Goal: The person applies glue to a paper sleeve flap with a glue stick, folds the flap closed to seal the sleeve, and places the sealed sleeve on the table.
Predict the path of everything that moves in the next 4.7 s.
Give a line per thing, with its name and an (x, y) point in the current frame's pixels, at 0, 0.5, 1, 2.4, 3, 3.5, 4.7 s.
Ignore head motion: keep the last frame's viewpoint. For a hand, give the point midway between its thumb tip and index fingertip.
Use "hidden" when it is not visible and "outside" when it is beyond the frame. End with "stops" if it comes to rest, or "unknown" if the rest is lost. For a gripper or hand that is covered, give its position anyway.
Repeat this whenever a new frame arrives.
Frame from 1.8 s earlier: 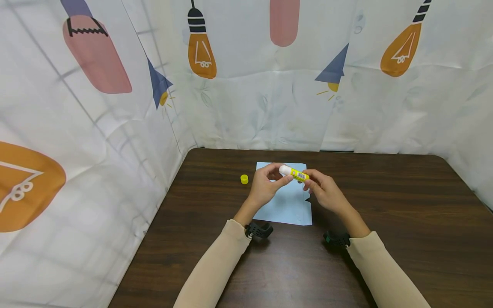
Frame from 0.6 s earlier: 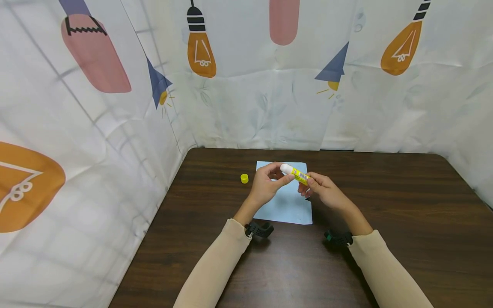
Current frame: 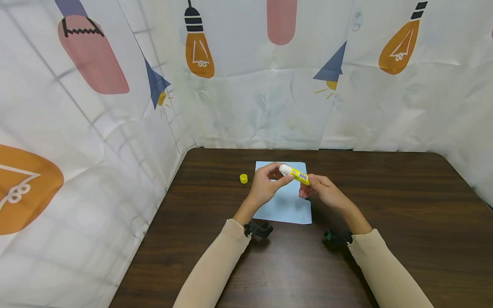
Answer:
yellow and white glue stick: (295, 175) (295, 174) (293, 172) (307, 176) (313, 190) (312, 194) (311, 197)
left hand: (285, 175) (285, 175) (284, 173) (271, 169) (277, 206) (279, 212) (280, 213)
right hand: (297, 183) (300, 183) (297, 175) (309, 174) (313, 187) (312, 190) (308, 197)

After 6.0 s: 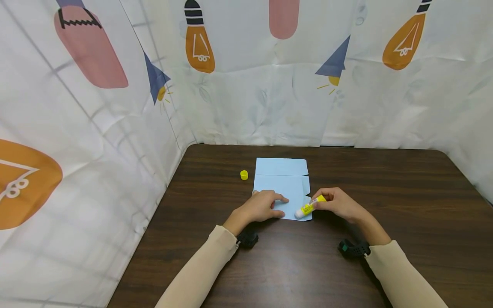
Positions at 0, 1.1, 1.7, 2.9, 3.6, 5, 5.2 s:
yellow and white glue stick: (310, 207) (312, 196) (312, 195) (312, 199) (312, 205) (312, 198) (312, 197)
right hand: (307, 206) (309, 197) (310, 196) (310, 200) (310, 206) (310, 200) (311, 199)

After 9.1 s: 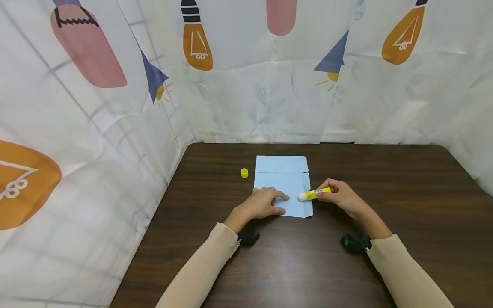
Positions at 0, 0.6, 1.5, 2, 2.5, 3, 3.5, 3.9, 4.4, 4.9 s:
yellow and white glue stick: (314, 194) (315, 200) (315, 205) (314, 204) (315, 199) (315, 196) (315, 194) (315, 195) (315, 199) (315, 203)
right hand: (312, 196) (313, 201) (312, 206) (312, 205) (312, 200) (313, 197) (313, 195) (313, 196) (313, 199) (312, 203)

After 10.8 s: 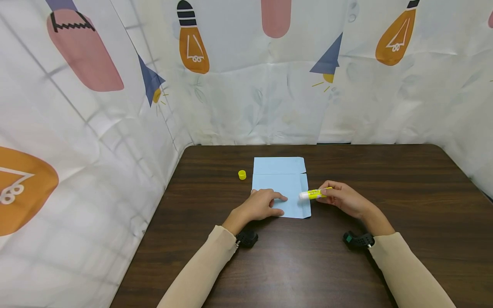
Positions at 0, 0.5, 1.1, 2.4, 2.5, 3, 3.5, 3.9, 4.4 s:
yellow and white glue stick: (315, 193) (320, 187) (325, 181) (334, 176) stops
left hand: (280, 209) (280, 209) (283, 208) (309, 210) (309, 211) (307, 212) (302, 208) (296, 208) (294, 207)
right hand: (314, 195) (320, 189) (327, 182) (337, 179) stops

